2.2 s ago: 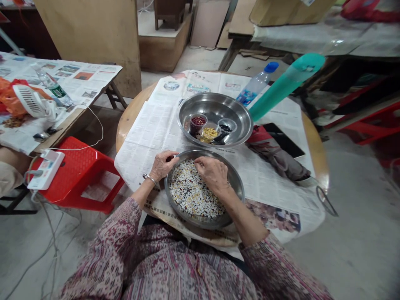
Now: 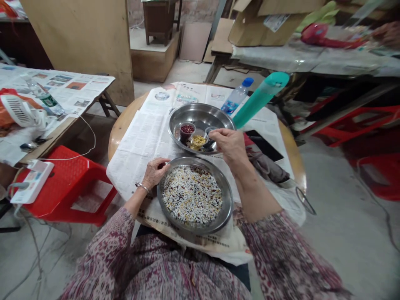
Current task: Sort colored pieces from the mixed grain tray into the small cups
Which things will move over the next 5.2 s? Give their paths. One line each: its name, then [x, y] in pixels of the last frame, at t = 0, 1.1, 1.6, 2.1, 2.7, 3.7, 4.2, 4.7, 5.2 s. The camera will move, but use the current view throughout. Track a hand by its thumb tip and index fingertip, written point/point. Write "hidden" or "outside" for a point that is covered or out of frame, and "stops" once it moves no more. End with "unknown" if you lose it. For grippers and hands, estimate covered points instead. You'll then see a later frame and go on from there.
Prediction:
right hand: [210, 135]/[210, 136] [201, 99]/[194, 115] [205, 99]/[186, 115] [207, 177]/[205, 178] [200, 182]/[195, 180] [202, 192]/[196, 193] [199, 182]/[194, 180] [203, 185]/[199, 184] [203, 180]/[198, 177]

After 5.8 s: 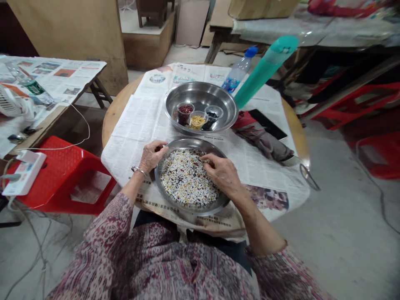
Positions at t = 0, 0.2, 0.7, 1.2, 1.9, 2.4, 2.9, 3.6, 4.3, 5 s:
small handful of red beans: hidden hidden hidden [208, 169] hidden hidden [206, 168] [201, 180] hidden hidden
right hand: [205, 164]/[199, 160] [201, 163]/[196, 162] [201, 163]/[196, 164] [207, 163]/[205, 161] [198, 166]/[192, 162] [196, 165]/[193, 165] [199, 163]/[198, 166] [200, 173]/[198, 170] [183, 172]/[180, 171] [184, 173]/[179, 172]

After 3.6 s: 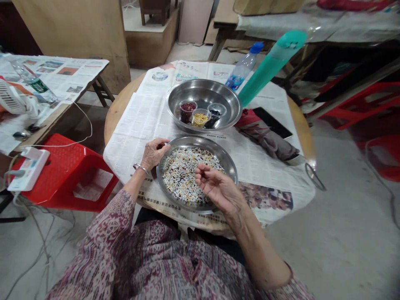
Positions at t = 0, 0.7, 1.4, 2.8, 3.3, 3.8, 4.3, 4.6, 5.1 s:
small handful of red beans: [202, 178] hidden hidden hidden [200, 172] [212, 124] [189, 100] hidden hidden
right hand: [202, 171]/[200, 167] [185, 170]/[181, 169] [186, 170]/[181, 170] [184, 169]/[180, 171] [199, 165]/[203, 163] [223, 111]/[214, 112] [202, 73]/[183, 93] [199, 74]/[179, 93] [205, 73]/[185, 89]

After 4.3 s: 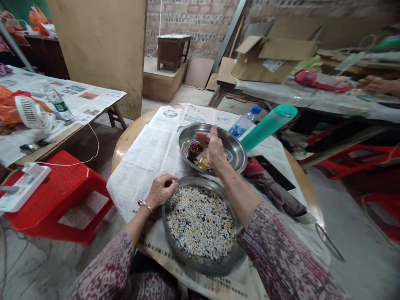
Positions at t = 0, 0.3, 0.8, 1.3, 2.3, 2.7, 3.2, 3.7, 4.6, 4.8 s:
left hand: [176, 184]/[179, 182] [176, 184]/[179, 182] [176, 184]/[179, 182] [177, 183]/[178, 181] [205, 218]/[208, 217] [201, 212]/[200, 213] [204, 218]/[210, 212] [203, 251]/[201, 250] [205, 229]/[211, 232] [216, 258]/[226, 263]
right hand: [216, 125]/[195, 136] [214, 126]/[192, 135] [220, 127]/[199, 134] [242, 220]/[238, 210] [240, 232]/[244, 217] [240, 232]/[243, 217] [239, 232]/[242, 218] stops

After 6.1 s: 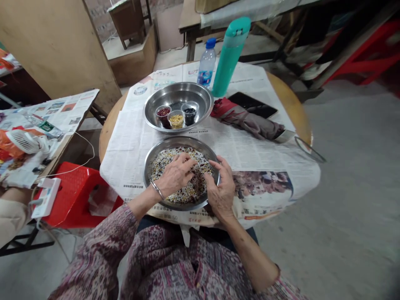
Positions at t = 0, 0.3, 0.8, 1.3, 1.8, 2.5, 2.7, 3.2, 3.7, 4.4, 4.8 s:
left hand: [192, 175]/[197, 166] [202, 185]/[204, 173] [176, 169]/[177, 168] [188, 158]/[189, 160] [183, 160]/[188, 159] [194, 169]/[196, 168] [194, 168]/[197, 169] [188, 169]/[192, 169] [194, 169]/[197, 171] stops

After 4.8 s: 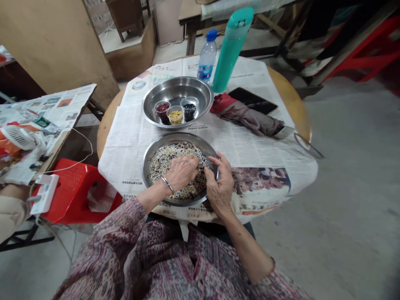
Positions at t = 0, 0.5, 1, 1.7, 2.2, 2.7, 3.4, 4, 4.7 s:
left hand: [196, 167]/[197, 168] [169, 173]/[168, 171] [170, 157]/[174, 155] [166, 154]/[168, 155] [174, 158]/[179, 157] [172, 157]/[177, 155] [173, 157]/[176, 157] [173, 150]/[175, 151] [174, 154]/[177, 154]

